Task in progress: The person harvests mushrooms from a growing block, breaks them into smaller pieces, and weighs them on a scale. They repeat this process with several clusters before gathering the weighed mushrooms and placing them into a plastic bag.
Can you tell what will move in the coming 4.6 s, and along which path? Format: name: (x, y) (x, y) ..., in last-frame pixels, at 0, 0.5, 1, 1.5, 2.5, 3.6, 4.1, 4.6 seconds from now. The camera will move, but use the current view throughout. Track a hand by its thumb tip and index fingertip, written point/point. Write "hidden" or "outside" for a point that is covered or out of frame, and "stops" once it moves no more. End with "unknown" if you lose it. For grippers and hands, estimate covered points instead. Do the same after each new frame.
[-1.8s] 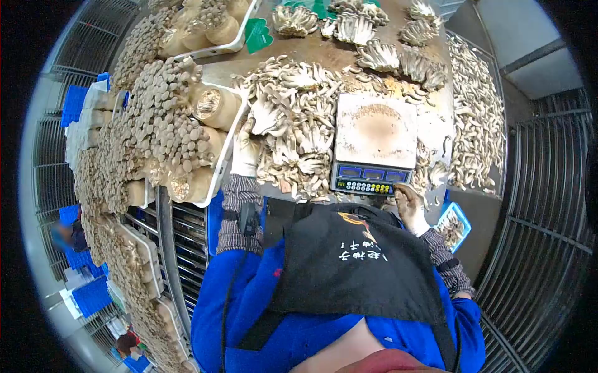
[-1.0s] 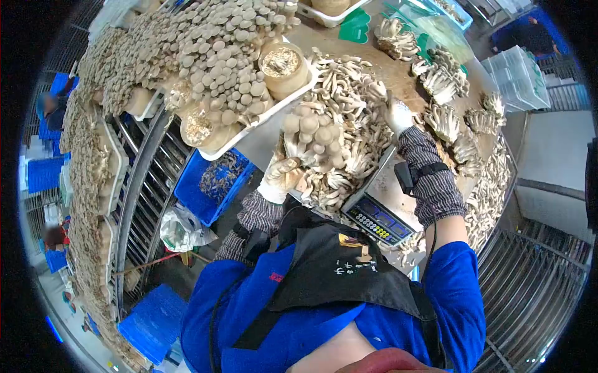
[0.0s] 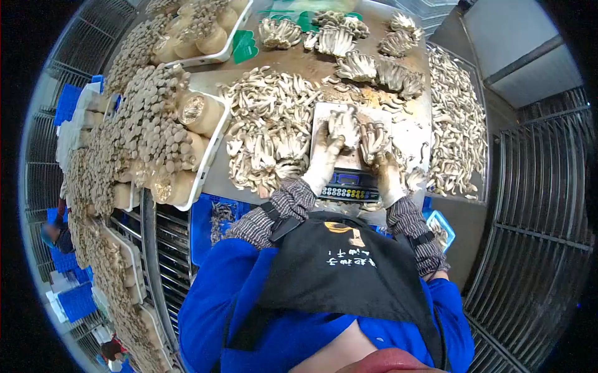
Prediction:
pale-stemmed mushroom cluster: (343, 128) (334, 136) (346, 142) (342, 147) (344, 143) (251, 129) (244, 124) (244, 124)
small long-stemmed mushroom cluster: (374, 140) (374, 143) (374, 143) (374, 143) (374, 142) (294, 117) (288, 121) (288, 121)
large brown-capped mushroom cluster: (168, 149) (168, 149) (168, 149) (168, 149) (168, 149) (168, 149) (168, 149) (180, 154)
left hand: (343, 140)/(333, 119) (326, 151)/(314, 132) (340, 147)/(329, 125) (271, 146)/(267, 136) (341, 153)/(327, 136) (236, 149)/(228, 141) (200, 180)/(191, 177) (216, 168)/(204, 160)
right hand: (375, 158)/(380, 150) (385, 162)/(393, 153) (383, 164)/(390, 154) (400, 176)/(403, 169) (373, 145)/(383, 138) (277, 128)/(288, 104) (219, 176)/(213, 159) (209, 151)/(204, 141)

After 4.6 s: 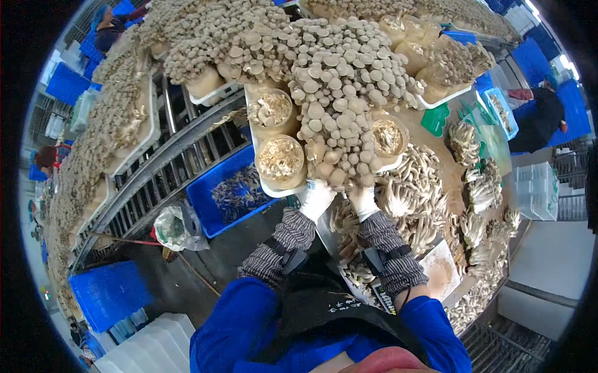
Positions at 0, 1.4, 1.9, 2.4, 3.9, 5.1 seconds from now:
large brown-capped mushroom cluster: (338, 159) (341, 128) (330, 147) (336, 161) (464, 310) (455, 302)
left hand: (332, 190)/(331, 172) (346, 171)/(346, 171) (330, 181)/(321, 142) (324, 188)/(329, 159) (441, 316)/(459, 296) (443, 299)/(450, 288)
right hand: (351, 178)/(355, 163) (356, 154)/(348, 147) (366, 178)/(364, 149) (389, 174)/(374, 154) (455, 306)/(471, 294) (453, 299)/(469, 282)

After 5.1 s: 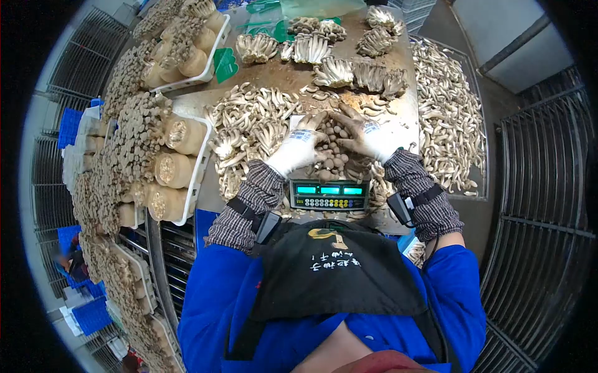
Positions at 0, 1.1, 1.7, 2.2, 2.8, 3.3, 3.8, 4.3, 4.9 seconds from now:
large brown-capped mushroom cluster: (333, 145) (348, 131) stops
fan-shaped brown-capped mushroom cluster: hidden (305, 169) (305, 173) (306, 172) (308, 126) (267, 131) (239, 156) (238, 182) (262, 194)
left hand: (324, 156)/(323, 140) (284, 167)/(276, 147) (282, 173)/(278, 159) (279, 177)/(276, 157) (206, 132)/(227, 108) (249, 164)/(241, 138) (218, 178)/(224, 161) (221, 196)/(227, 183) (238, 210)/(240, 189)
right hand: (345, 142)/(336, 114) (349, 183)/(355, 161) (375, 195)/(386, 183) (302, 169)/(296, 142) (319, 122)/(296, 119) (280, 149)/(283, 130) (298, 191)/(296, 173) (394, 201)/(395, 196) (303, 182)/(305, 170)

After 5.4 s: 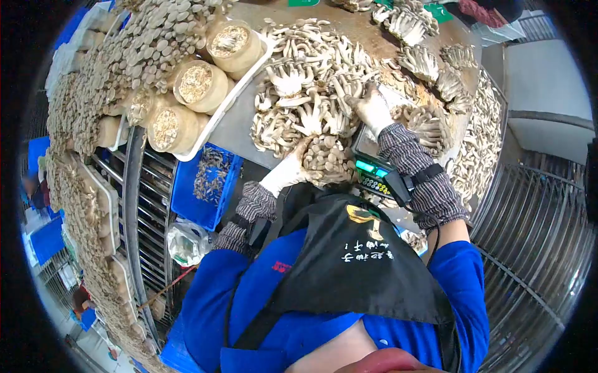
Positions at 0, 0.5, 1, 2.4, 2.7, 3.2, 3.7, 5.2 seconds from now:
small long-stemmed mushroom cluster: (350, 91) (387, 117) (391, 140) (392, 138) (412, 142) (421, 133) (426, 132) hidden
large brown-capped mushroom cluster: (423, 129) (423, 129) (423, 129) (423, 129) (423, 129) (428, 132) (428, 130) (486, 44)
left hand: (322, 177)/(317, 136) (304, 176)/(298, 143) (290, 168)/(286, 153) (352, 132)/(351, 123) (398, 163)/(395, 139) (413, 146)/(420, 112) (419, 133)/(421, 105) (493, 38)/(489, 39)
right hand: (349, 99)/(369, 88) (390, 125)/(410, 109) (404, 170)/(423, 156) (388, 149)/(408, 125) (413, 158)/(431, 148) (430, 168)/(451, 173) (432, 151)/(449, 135) (488, 56)/(496, 51)

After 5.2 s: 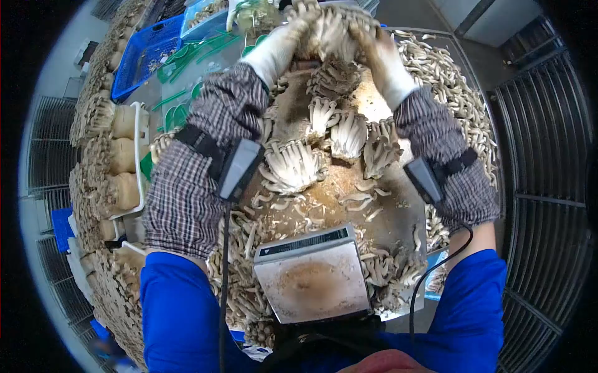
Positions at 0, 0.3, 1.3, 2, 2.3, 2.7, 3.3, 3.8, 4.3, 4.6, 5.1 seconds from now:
large brown-capped mushroom cluster: (332, 31) (331, 18) hidden (332, 28) stops
small white-stemmed mushroom clump: (321, 117) (321, 117) (321, 117) (321, 117) (340, 128) (324, 121) (297, 166) (284, 176) hidden hidden hidden
left hand: (314, 19)/(321, 21) (321, 3)/(326, 5) (308, 71)/(289, 65) (366, 147)/(348, 135) (347, 156)/(345, 133) (331, 135)/(309, 115) (298, 179)/(262, 159) (255, 205)/(235, 183) (204, 335)/(201, 327) (259, 349)/(249, 335) (261, 352)/(247, 335)
right hand: (353, 45)/(353, 22) (344, 17)/(340, 9) (389, 71)/(399, 60) (387, 164)/(421, 138) (389, 166)/(421, 142) (402, 176)/(434, 156) (326, 195)/(341, 163) (321, 192)/(340, 159) (326, 257)/(336, 228) (279, 348)/(278, 329) (276, 358)/(267, 336)

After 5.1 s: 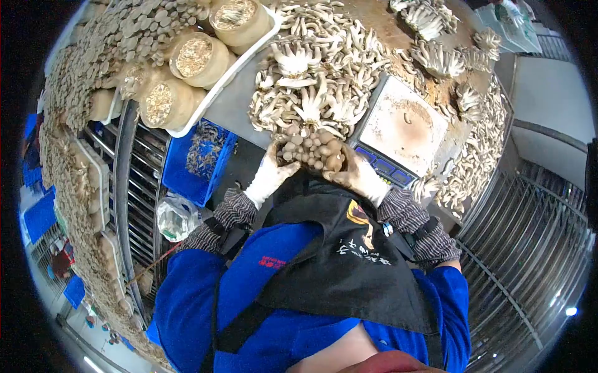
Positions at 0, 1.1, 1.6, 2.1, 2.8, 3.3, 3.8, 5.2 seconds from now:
fan-shaped brown-capped mushroom cluster: (311, 151) (377, 126) (359, 99) (368, 105) (368, 98) (366, 99) (348, 105) (389, 120)
single large mushroom: (333, 162) (403, 154) (420, 127) (414, 135) (421, 160) hidden hidden hidden
left hand: (300, 165)/(287, 138) (359, 156)/(361, 117) (359, 142)/(335, 91) (360, 132)/(356, 84) (351, 111)/(364, 105) (352, 112)/(373, 101) (362, 137)/(363, 118) (372, 135)/(383, 125)
right hand: (330, 176)/(334, 145) (393, 169)/(418, 137) (406, 137)/(415, 117) (414, 132)/(404, 125) (418, 163)/(420, 150) (475, 184)/(475, 181) (434, 156)/(419, 137) (464, 171)/(455, 152)

